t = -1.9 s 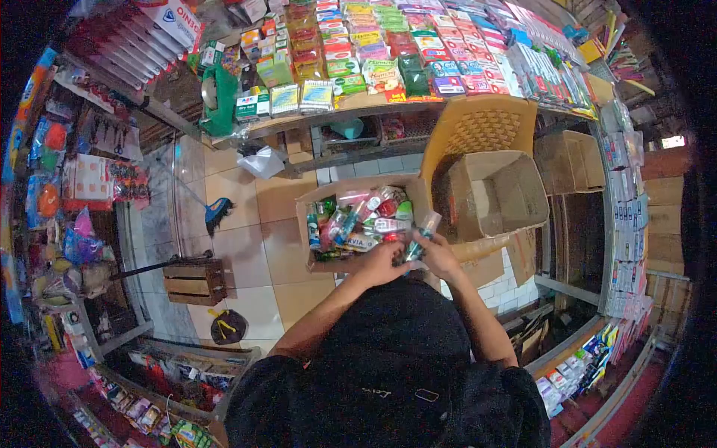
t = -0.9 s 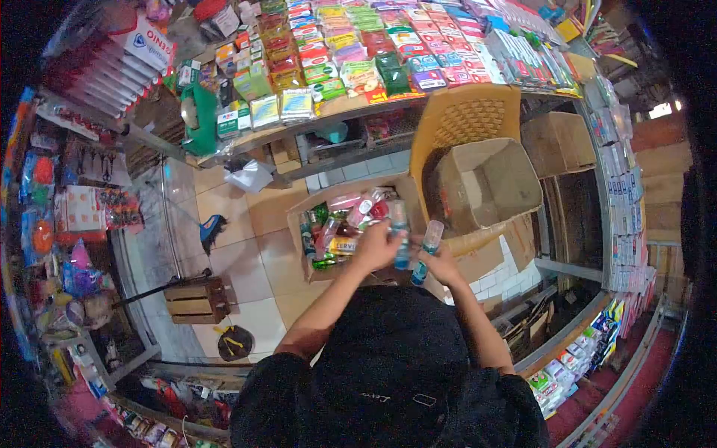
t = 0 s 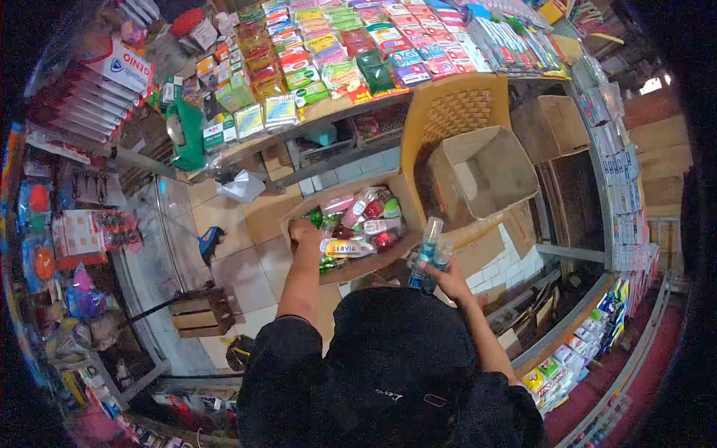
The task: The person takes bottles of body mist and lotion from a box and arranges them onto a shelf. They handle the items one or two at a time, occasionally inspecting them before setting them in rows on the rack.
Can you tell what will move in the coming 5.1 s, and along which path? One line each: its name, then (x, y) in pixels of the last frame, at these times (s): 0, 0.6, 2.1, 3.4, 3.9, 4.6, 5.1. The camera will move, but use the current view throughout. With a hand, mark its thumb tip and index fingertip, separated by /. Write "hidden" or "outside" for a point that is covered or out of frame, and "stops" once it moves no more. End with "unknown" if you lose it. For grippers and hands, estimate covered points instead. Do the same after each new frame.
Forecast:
teal body mist bottle: (435, 269) (442, 275) (580, 329) (649, 338) (654, 344) hidden (640, 382)
teal body mist bottle: (425, 253) (434, 258) (571, 329) (644, 317) (648, 323) (646, 318) (643, 317)
teal body mist bottle: (316, 240) (325, 238) (596, 328) (659, 314) (661, 321) (658, 317) (656, 315)
left hand: (322, 234)/(306, 230) (332, 237)/(320, 237) (577, 328)/(572, 326) (647, 315)/(643, 320) (652, 319)/(646, 327) (649, 317)/(643, 323) (647, 315)/(641, 322)
right hand: (422, 264)/(423, 257) (429, 269)/(430, 262) (586, 329)/(584, 323) (649, 352)/(648, 351) (655, 350)/(651, 355) unknown

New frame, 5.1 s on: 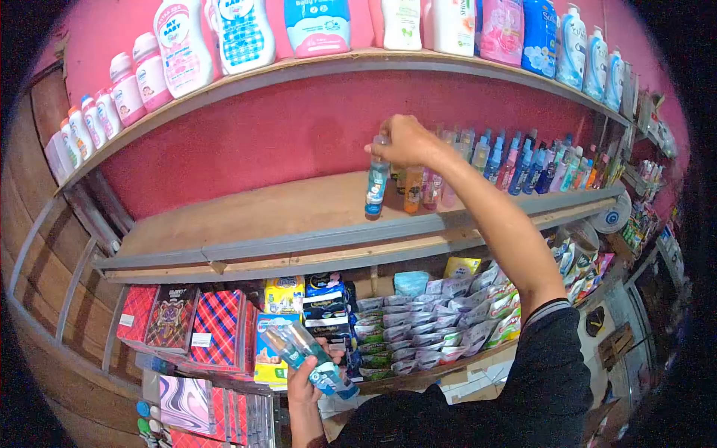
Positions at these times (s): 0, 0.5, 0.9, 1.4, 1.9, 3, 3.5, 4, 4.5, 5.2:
teal body mist bottle: (378, 179) (380, 183) (383, 185) (382, 183) (378, 181) (384, 185) (384, 186) (389, 188) (389, 190) (382, 185)
teal body mist bottle: (324, 361) (322, 363) (324, 360) (325, 355) (326, 351) stops
teal body mist bottle: (300, 360) (300, 363) (302, 360) (302, 355) (302, 351) stops
left hand: (311, 359)/(319, 342) (313, 359)/(319, 343) (315, 358)/(321, 341) (317, 353)/(322, 337) (318, 349)/(323, 334) (324, 346)/(324, 330) stops
right hand: (368, 150)/(389, 146) (373, 161)/(389, 147) (386, 163)/(383, 147) (390, 162)/(374, 153) (379, 159)/(386, 147) (376, 160)/(394, 145) (373, 159)/(395, 145) (383, 164)/(396, 147) (384, 165)/(397, 151) (375, 161)/(386, 147)

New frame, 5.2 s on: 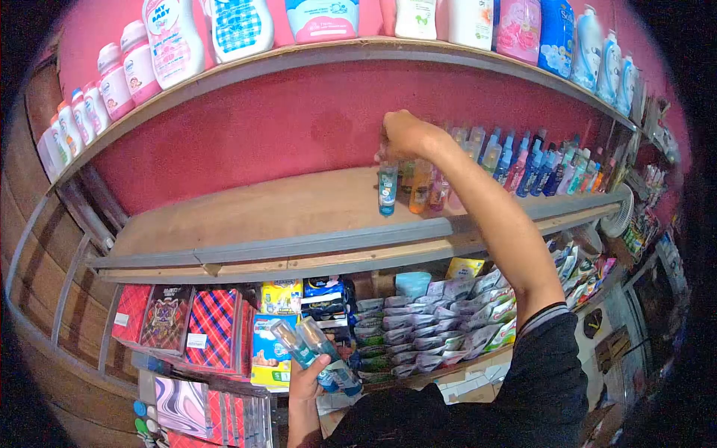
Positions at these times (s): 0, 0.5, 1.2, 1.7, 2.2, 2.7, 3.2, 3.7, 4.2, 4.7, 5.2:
teal body mist bottle: (329, 356) (329, 354) (327, 335) (326, 281) (310, 254) (304, 204) (374, 155) (379, 165) (378, 167) (378, 168) hidden
teal body mist bottle: (304, 356) (304, 354) (296, 335) (290, 309) (278, 311) (275, 319) (266, 341) (268, 341) (271, 342) (271, 341) (303, 270)
left hand: (327, 358)/(324, 338) (329, 355)/(323, 335) (332, 339)/(320, 316) (318, 316)/(324, 296) (276, 300)/(302, 290) (266, 303)/(295, 289) (269, 331)/(282, 322) (275, 333)/(284, 322) (280, 333)/(289, 323) (282, 333)/(291, 320) (336, 277)/(326, 263)
right hand: (381, 159)/(394, 143) (382, 157)/(400, 141) (353, 175)/(362, 147) (317, 251)/(312, 241) (308, 211)/(320, 213) (316, 165)/(316, 164) (369, 127)/(384, 122) (382, 139)/(387, 138) (380, 140)/(388, 134) (370, 139)/(390, 130) (291, 221)/(296, 210)

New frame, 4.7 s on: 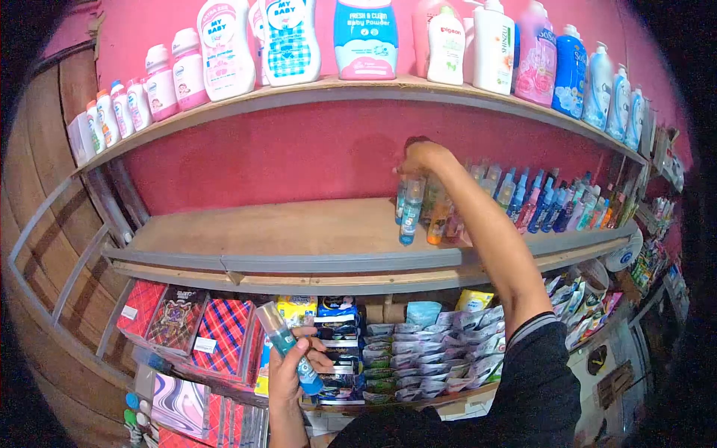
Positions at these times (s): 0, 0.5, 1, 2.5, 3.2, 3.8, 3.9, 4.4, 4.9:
teal body mist bottle: (289, 348) (332, 283) (344, 243) (398, 180) (401, 184) (399, 186) (399, 186) (403, 174) (403, 174)
left hand: (303, 341)/(311, 331) (361, 292)/(352, 280) (343, 286)/(331, 263) (278, 350)/(269, 339) (279, 352)/(270, 344) (275, 358)/(267, 349) (277, 358)/(269, 350) (279, 361)/(271, 352) (330, 369)/(319, 360)
right hand: (397, 172)/(415, 165) (330, 237)/(331, 229) (366, 210)/(348, 197) (399, 165)/(402, 154) (400, 176)/(407, 169) (409, 175)/(408, 171) (403, 175)/(408, 167) (410, 161)/(425, 152) (452, 332)/(436, 300)

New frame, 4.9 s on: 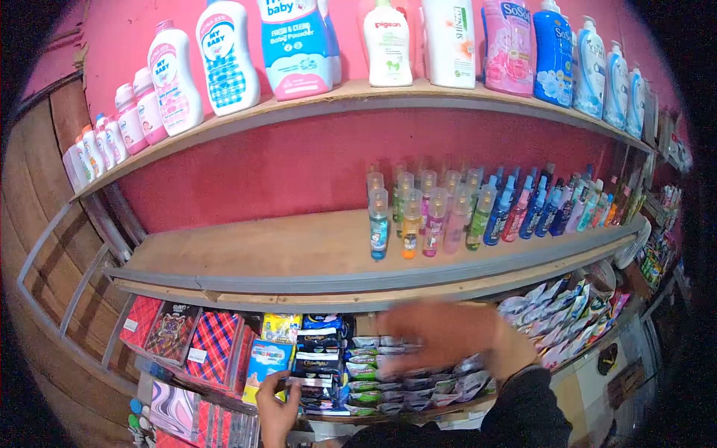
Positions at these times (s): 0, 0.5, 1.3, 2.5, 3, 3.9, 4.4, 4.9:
left hand: (295, 385)/(285, 375) (370, 445)/(349, 439) outside unknown
right hand: (386, 369)/(373, 332) (403, 441)/(405, 432) outside outside (539, 444)/(533, 444) unknown

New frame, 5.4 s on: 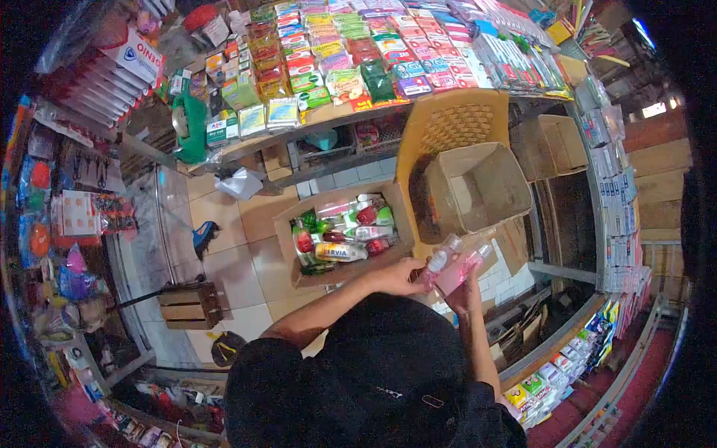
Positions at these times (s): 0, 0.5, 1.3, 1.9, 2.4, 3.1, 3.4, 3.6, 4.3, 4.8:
pink body mist bottle: (463, 270) (473, 287) (495, 293) (553, 332) (579, 366) (614, 381) (632, 363) (637, 350) (652, 358) (640, 391)
pink body mist bottle: (438, 261) (450, 278) (462, 284) (517, 309) (555, 334) (595, 328) (623, 318) (627, 321) (633, 330) (631, 327)
pink body mist bottle: (333, 209) (340, 207) (380, 249) (510, 300) (554, 326) (600, 319) (626, 311) (629, 313) (636, 323) (635, 320)
left hand: (423, 288)/(425, 275) (337, 213)/(333, 202) (391, 261)/(389, 256) (513, 322)/(516, 307) (550, 342)/(553, 328) (599, 328)/(593, 324) (625, 316)/(619, 323) (630, 317)/(623, 324) (637, 326)/(628, 333) (634, 324)/(629, 327)
right hand: (477, 264)/(453, 257) (487, 284)/(460, 277) (498, 289)/(471, 278) (537, 318)/(523, 308) (565, 351)/(564, 338) (604, 376)/(602, 374) (621, 365)/(620, 366) (627, 350)/(625, 352) (642, 358)/(641, 361) unknown

